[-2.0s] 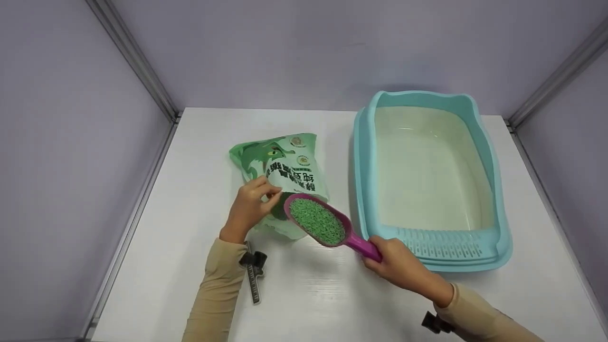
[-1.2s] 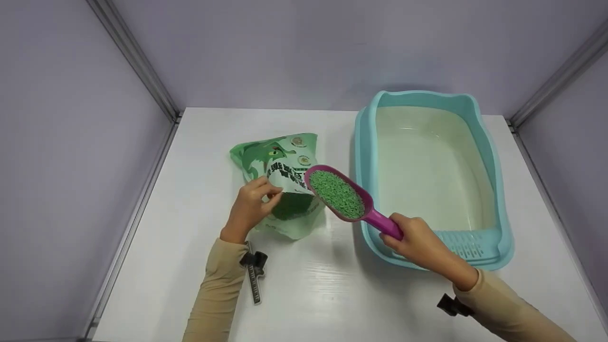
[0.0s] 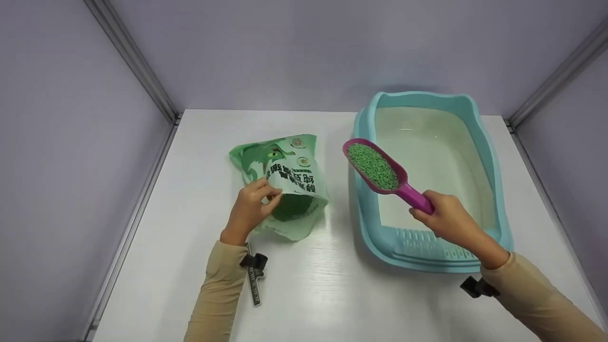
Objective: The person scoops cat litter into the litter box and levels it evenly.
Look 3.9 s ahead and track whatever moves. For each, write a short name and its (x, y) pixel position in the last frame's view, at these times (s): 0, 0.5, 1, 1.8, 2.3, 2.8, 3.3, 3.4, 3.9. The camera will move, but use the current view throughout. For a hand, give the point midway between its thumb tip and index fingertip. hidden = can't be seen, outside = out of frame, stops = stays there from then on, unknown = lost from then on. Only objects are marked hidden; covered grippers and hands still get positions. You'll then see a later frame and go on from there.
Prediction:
magenta plastic scoop: (385, 175) (399, 165) (416, 152) (414, 147) (409, 145) (406, 146) (399, 144) stops
right hand: (414, 209) (424, 199) (437, 185) (431, 175) (424, 172) (419, 170) (414, 168) (412, 167) (409, 163)

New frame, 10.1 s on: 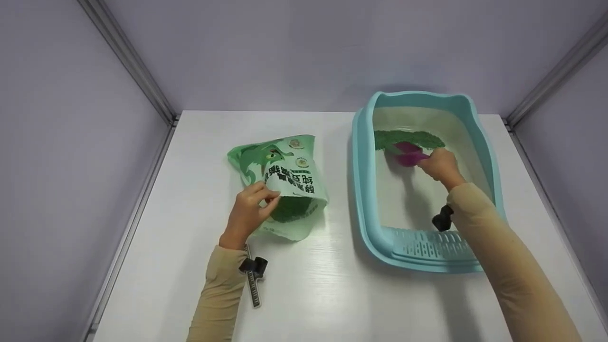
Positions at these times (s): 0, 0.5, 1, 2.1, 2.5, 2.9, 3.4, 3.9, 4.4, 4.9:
magenta plastic scoop: (409, 154) (446, 160) (460, 162) (454, 159) (446, 161) (438, 164) (429, 167) (427, 172) (425, 175) (408, 181)
left hand: (281, 195) (281, 195) (281, 195) (281, 195) (281, 195) (282, 195) (283, 194) (292, 192) stops
right hand: (426, 165) (459, 166) (468, 167) (465, 179) (459, 183) (454, 185) (449, 191) (450, 198) (452, 202) (436, 209)

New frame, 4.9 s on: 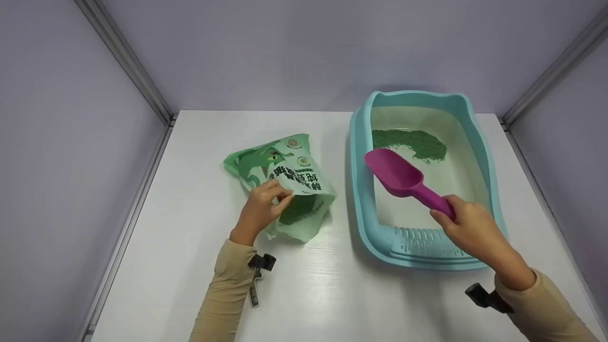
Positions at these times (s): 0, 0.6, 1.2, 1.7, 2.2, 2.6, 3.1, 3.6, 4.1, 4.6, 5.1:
magenta plastic scoop: (406, 181) (381, 193) (361, 212) (350, 220) (338, 227) (334, 231) (330, 233) (324, 229) (311, 221) (303, 215) (306, 217)
right hand: (434, 207) (412, 221) (395, 234) (384, 241) (370, 247) (364, 249) (358, 252) (351, 248) (332, 240) (319, 235) (322, 240)

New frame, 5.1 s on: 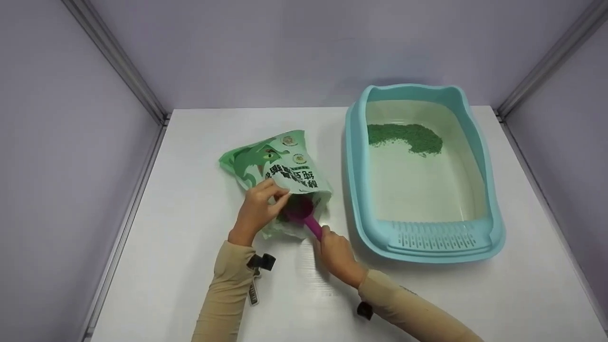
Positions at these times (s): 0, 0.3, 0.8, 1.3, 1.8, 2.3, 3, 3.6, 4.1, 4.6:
magenta plastic scoop: (303, 214) (308, 217) (309, 218) (309, 219) (311, 218) (310, 222) (314, 230) (320, 232) (326, 231) (335, 227)
right hand: (320, 236) (324, 241) (325, 241) (328, 241) (332, 242) (335, 247) (343, 258) (354, 260) (363, 260) (374, 256)

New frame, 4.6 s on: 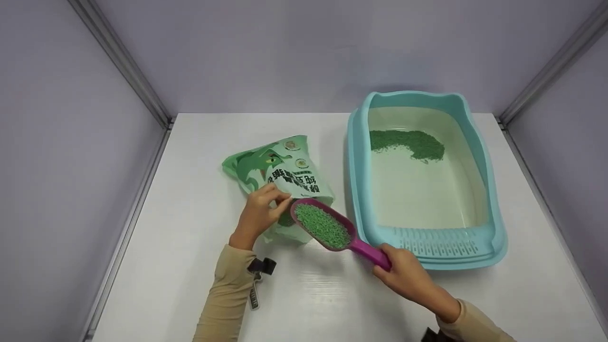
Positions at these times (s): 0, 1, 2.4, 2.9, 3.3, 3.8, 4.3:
magenta plastic scoop: (336, 232) (352, 215) (383, 189) (393, 181) (397, 176) (404, 172) (411, 168)
right hand: (376, 262) (390, 246) (416, 221) (423, 213) (428, 209) (432, 204) (438, 200)

